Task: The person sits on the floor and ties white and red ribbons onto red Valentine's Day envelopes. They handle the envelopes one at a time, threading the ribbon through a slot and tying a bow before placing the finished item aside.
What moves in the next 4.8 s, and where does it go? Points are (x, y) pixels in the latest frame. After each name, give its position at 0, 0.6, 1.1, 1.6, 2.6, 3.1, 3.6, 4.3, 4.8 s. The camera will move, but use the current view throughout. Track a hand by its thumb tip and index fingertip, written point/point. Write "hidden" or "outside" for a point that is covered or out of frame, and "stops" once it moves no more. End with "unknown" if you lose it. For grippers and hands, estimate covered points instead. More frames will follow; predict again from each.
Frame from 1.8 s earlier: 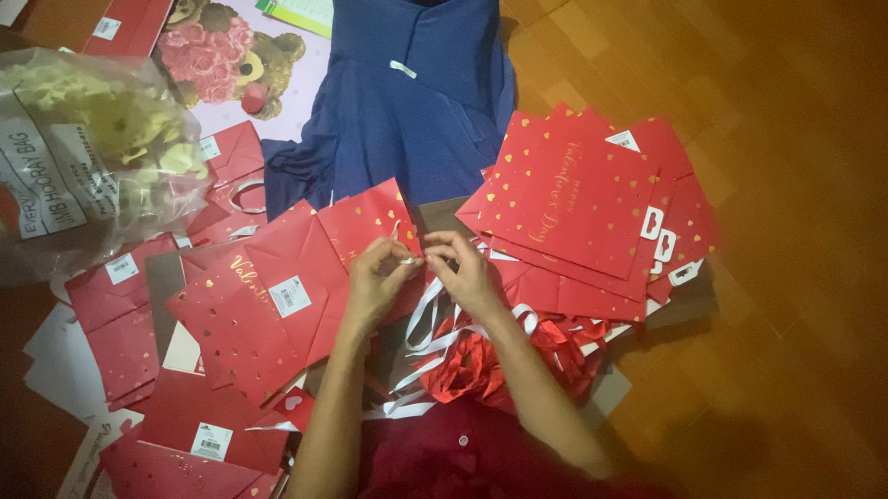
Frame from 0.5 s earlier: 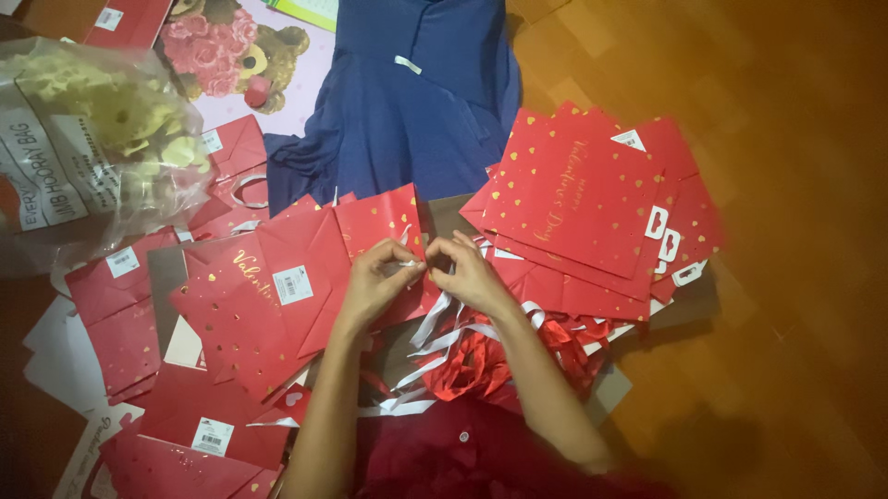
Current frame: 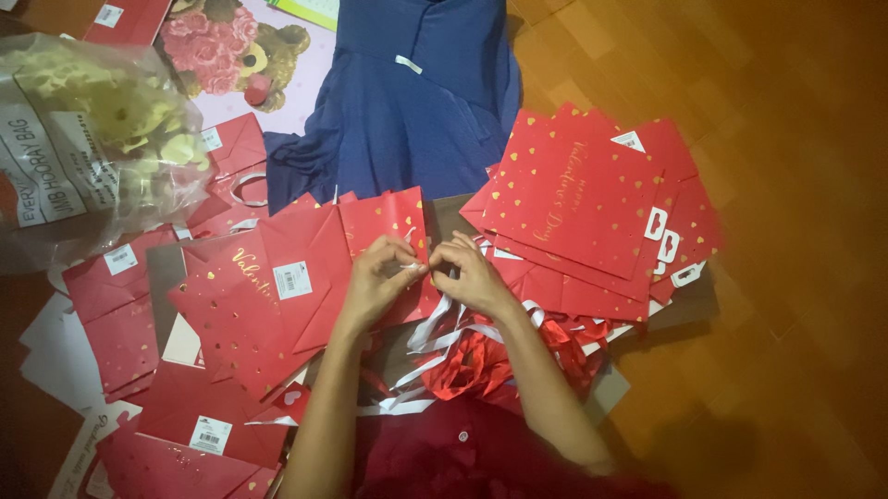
red Valentine's gift bag with gold hearts: (344, 268) (347, 268) (349, 267) (347, 267) (349, 269) (349, 268) (348, 269) (349, 269) (365, 265)
left hand: (422, 270)/(416, 268) (417, 263)/(409, 266) (420, 261)/(408, 266) (421, 260)/(409, 264) (422, 264)/(413, 267) (420, 263)/(409, 266) (414, 251)/(404, 240) (414, 231)/(409, 229) (427, 236)/(423, 235)
right hand: (436, 275)/(436, 271) (433, 272)/(436, 266) (428, 259)/(438, 222) (426, 274)/(431, 256) (438, 261)/(436, 252) (433, 265)/(433, 262) (438, 244)/(433, 231) (438, 245)/(433, 239) (445, 243)/(442, 227)

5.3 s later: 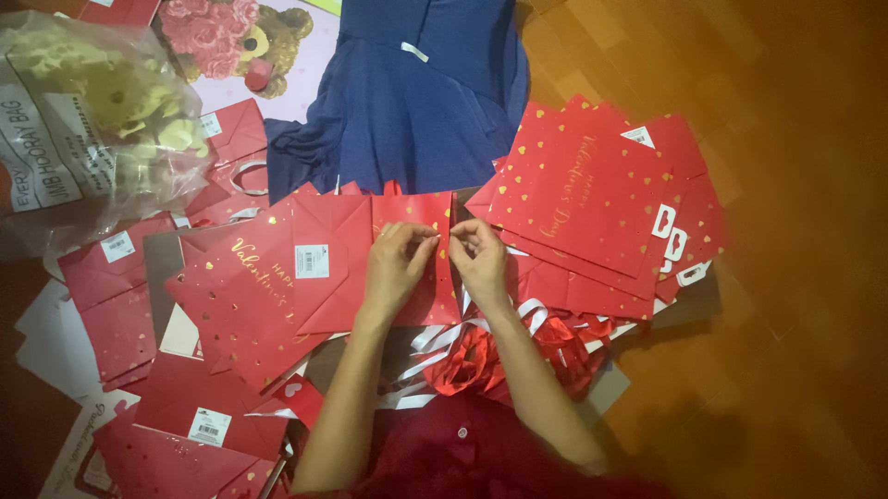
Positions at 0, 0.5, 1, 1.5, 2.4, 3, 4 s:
red Valentine's gift bag with gold hearts: (369, 259) (377, 258) (379, 258) (380, 257) (378, 255) (386, 203) (389, 174)
white ribbon handle: hidden (424, 240) (425, 240) (423, 241) (434, 321) (452, 329) hidden
left hand: (433, 239)/(431, 236) (437, 242)/(431, 235) (434, 240)/(432, 235) (438, 242)/(432, 238) (455, 303)/(447, 299) (476, 352)/(488, 316) (423, 233)/(415, 208)
right hand: (451, 237)/(453, 232) (458, 242)/(460, 238) (458, 241)/(459, 236) (453, 240)/(452, 233) (455, 240)/(448, 234) (473, 252)/(453, 240) (460, 263)/(441, 264)

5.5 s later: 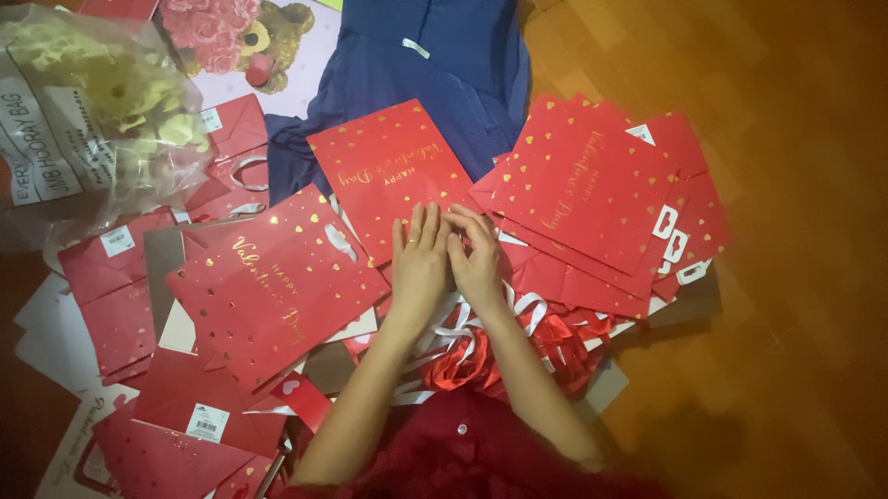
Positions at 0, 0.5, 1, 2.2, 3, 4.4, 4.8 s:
red Valentine's gift bag with gold hearts: (394, 177) (394, 181) (394, 181) (396, 187) (397, 147) (515, 156) (524, 129)
red Valentine's gift bag with gold hearts: (277, 286) (277, 286) (277, 286) (277, 286) (277, 286) (277, 286) (264, 306)
left hand: (449, 252)/(443, 220) (438, 239)/(437, 215) (438, 234)/(437, 216) (440, 240)/(437, 222) (455, 252)/(441, 225) (367, 234)/(338, 205) (429, 253)/(397, 200)
right hand: (454, 236)/(449, 216) (450, 236)/(444, 217) (449, 236)/(441, 222) (449, 234)/(438, 209) (465, 207)/(458, 231) (524, 210)/(544, 182) (569, 210)/(588, 184)

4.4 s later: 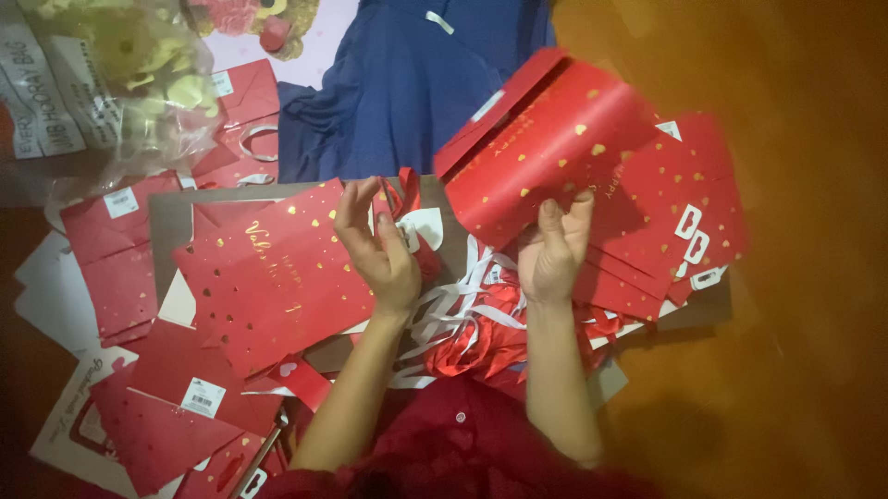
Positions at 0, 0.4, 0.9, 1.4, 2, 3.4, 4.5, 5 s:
red Valentine's gift bag with gold hearts: (544, 146) (555, 116) (633, 171) (609, 173) stops
red Valentine's gift bag with gold hearts: (282, 274) (278, 285) (317, 273) (339, 264) (354, 239) (362, 231) (364, 221) (363, 222)
white ribbon handle: (359, 236) (359, 236) (382, 242) hidden hidden hidden (445, 217) (430, 218)
red gift bag with barcode label: (222, 219) (222, 219) (255, 214) (284, 201) (276, 253) stops
left hand: (382, 217)/(354, 184) (442, 239)/(413, 182) (489, 236)/(469, 181) (452, 227)/(437, 185) (453, 213)/(446, 178) (437, 201)/(432, 204) (439, 208)/(438, 181) (453, 244)/(440, 226)
right hand: (548, 202)/(571, 174) (595, 205)/(617, 180) (694, 232)/(728, 206) (560, 215)/(558, 195) (457, 215)/(450, 196) (447, 219)/(449, 191) (439, 225)/(446, 196) (447, 233)/(441, 195)

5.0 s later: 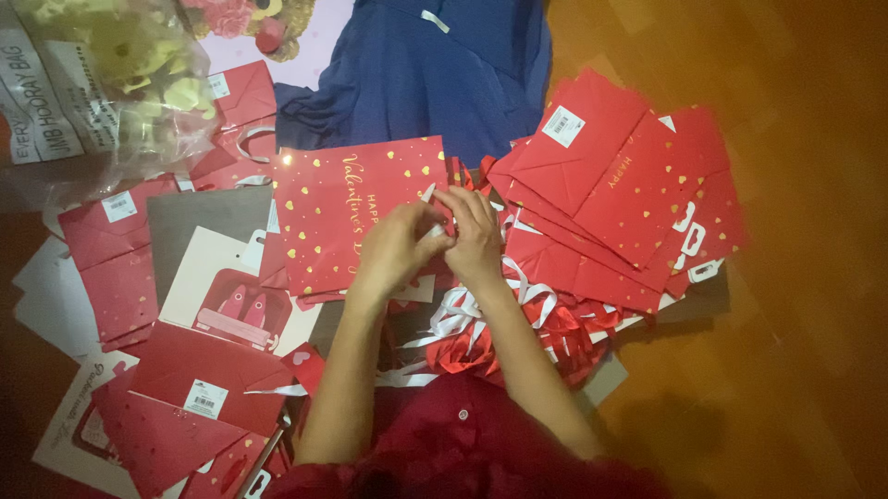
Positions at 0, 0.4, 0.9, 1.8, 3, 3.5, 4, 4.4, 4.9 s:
white ribbon handle: (431, 211) (423, 196) (412, 189) (422, 202) (416, 206) stops
left hand: (451, 241)/(439, 222) (436, 222)/(428, 218) (396, 175)/(409, 182) (442, 221)/(431, 195) (433, 214)/(433, 206) (433, 212)/(434, 205) (432, 205)/(433, 200) stops
right hand: (444, 230)/(439, 192) (439, 229)/(438, 197) (461, 212)/(456, 194) stops

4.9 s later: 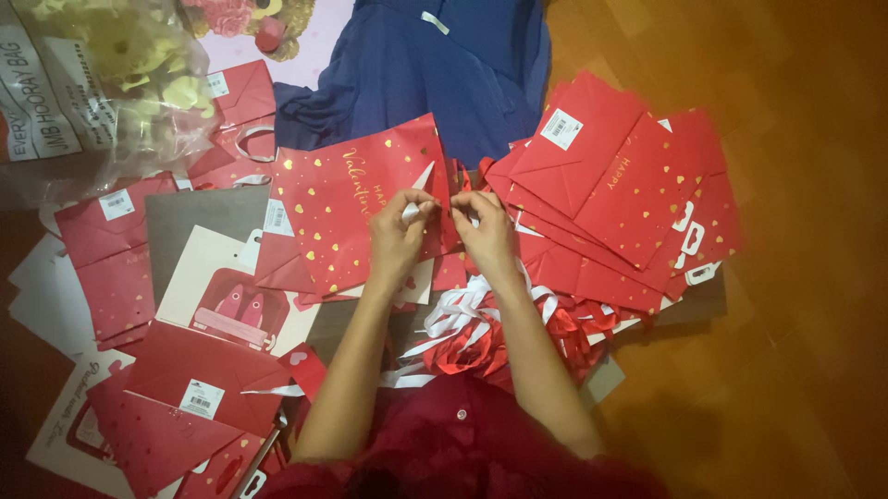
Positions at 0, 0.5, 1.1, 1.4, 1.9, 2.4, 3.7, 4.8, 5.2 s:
red Valentine's gift bag with gold hearts: (364, 204) (365, 204) (362, 205) (365, 206) (375, 203) (380, 204) stops
white ribbon handle: (412, 207) (401, 200) (415, 182) (425, 180) (422, 180) (430, 191) stops
left hand: (428, 203)/(432, 199) (400, 187)/(404, 179) (428, 193)/(423, 157) (427, 182)/(427, 171) (424, 182)/(424, 177) (435, 194)/(438, 184) (432, 187)/(435, 182) (432, 185)/(432, 188) (431, 189)/(433, 190)
right hand: (454, 210)/(455, 199) (456, 200)/(457, 187) (449, 211)/(453, 196) (450, 210)/(454, 195) (470, 188)/(461, 176) (460, 198)/(461, 177) (455, 189)/(454, 183) stops

